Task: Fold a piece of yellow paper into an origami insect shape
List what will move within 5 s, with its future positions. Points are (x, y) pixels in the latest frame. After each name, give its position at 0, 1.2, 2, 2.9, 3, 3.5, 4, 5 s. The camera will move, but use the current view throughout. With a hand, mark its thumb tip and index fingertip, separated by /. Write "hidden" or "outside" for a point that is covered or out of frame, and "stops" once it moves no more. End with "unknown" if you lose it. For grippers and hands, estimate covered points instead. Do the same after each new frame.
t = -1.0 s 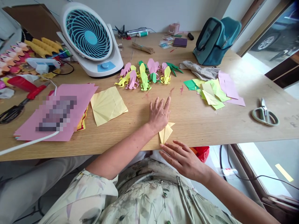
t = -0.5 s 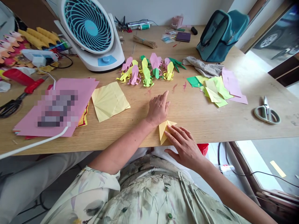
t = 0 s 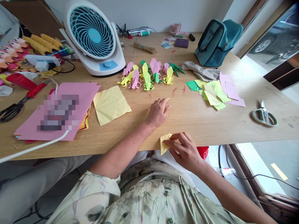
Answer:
folded yellow origami paper: (165, 142) (169, 97) (165, 101) (168, 108) (168, 108) (167, 106) (166, 103) (167, 106)
left hand: (170, 105)/(171, 100) (170, 103)/(164, 106) (170, 102)/(167, 101) (173, 111)/(171, 109) (175, 111)/(172, 107) (175, 100)/(173, 104) (171, 102)/(167, 104) (173, 107)/(165, 111)
right hand: (170, 145)/(165, 141) (172, 99)/(174, 103) (171, 100)/(172, 107) (172, 103)/(172, 105) (173, 102)/(173, 104) (177, 101)/(175, 103) (175, 104)/(172, 98) (173, 103)/(174, 108)

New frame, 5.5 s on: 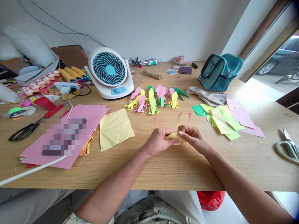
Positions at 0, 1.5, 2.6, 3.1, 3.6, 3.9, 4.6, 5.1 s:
folded yellow origami paper: (174, 138) (167, 144) (172, 167) (171, 166) (172, 166) (171, 167) stops
left hand: (179, 140)/(170, 143) (173, 145)/(168, 140) (170, 166)/(170, 171) (169, 164)/(170, 167) (169, 164)/(170, 167) (168, 164)/(170, 166) (169, 164)/(171, 167) (166, 159)/(170, 163)
right hand: (178, 133)/(183, 140) (181, 147)/(176, 146) (181, 178)/(180, 177) (182, 170)/(181, 173) (181, 171)/(179, 170) (180, 169)/(180, 173) stops

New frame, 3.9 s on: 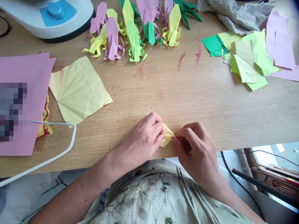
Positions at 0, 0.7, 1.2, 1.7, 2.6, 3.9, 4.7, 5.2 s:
left hand: (162, 133)/(164, 136) (163, 133)/(165, 136) (159, 129)/(165, 133) (164, 130)/(166, 133) (169, 133)/(167, 135) (171, 133)/(167, 135) (170, 132)/(168, 134) (167, 132)/(168, 133)
right hand: (177, 137)/(177, 141) (178, 136)/(178, 141) (177, 135)/(178, 141) (177, 135)/(179, 141) (184, 144)/(177, 139) (178, 148)/(173, 142) (180, 149)/(176, 139) (178, 152)/(175, 139)

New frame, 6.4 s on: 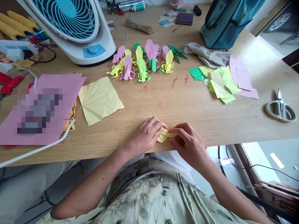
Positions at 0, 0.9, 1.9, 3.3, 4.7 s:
folded yellow origami paper: (164, 135) (163, 133) (156, 112) (152, 114) (156, 119)
left hand: (161, 131)/(166, 131) (161, 129)/(163, 131) (153, 107)/(157, 99) (157, 108)/(159, 101) (154, 110)/(153, 110)
right hand: (173, 138)/(168, 132) (178, 131)/(174, 126) (158, 104)/(156, 100) (155, 109)/(155, 100) (157, 112)/(154, 106)

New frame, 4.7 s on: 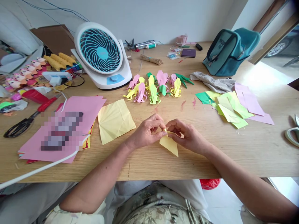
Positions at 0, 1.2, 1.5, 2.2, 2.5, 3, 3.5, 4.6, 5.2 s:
folded yellow origami paper: (169, 143) (171, 139) (170, 138) (168, 136) (168, 137) (167, 137) (168, 136) (168, 134) (167, 133)
left hand: (168, 134)/(166, 133) (167, 131)/(166, 133) (168, 131)/(166, 130) (168, 128)/(163, 131) (168, 128)/(162, 131) (167, 126)/(160, 129) (167, 126)/(160, 130) (167, 124)/(159, 128) (171, 129)/(163, 131)
right hand: (170, 135)/(167, 129) (171, 131)/(168, 126) (171, 129)/(169, 125) (169, 129)/(168, 125) (169, 129)/(167, 125) (168, 129)/(166, 125) (166, 134)/(164, 126) (166, 136)/(170, 135) (166, 135)/(168, 136)

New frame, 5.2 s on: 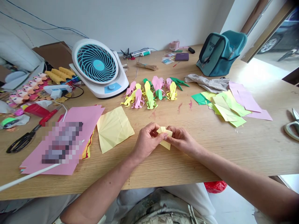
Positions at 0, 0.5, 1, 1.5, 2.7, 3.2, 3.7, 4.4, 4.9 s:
folded yellow origami paper: (165, 138) (165, 137) (166, 140) (168, 147) (165, 140) (165, 141) (166, 141) (167, 137) (165, 137)
left hand: (168, 133)/(160, 136) (168, 133)/(159, 136) (169, 139)/(167, 140) (169, 145)/(170, 145) (165, 131)/(162, 138) (169, 135)/(161, 139) (170, 135)/(162, 139) (164, 129)/(161, 134) (159, 126)/(158, 136)

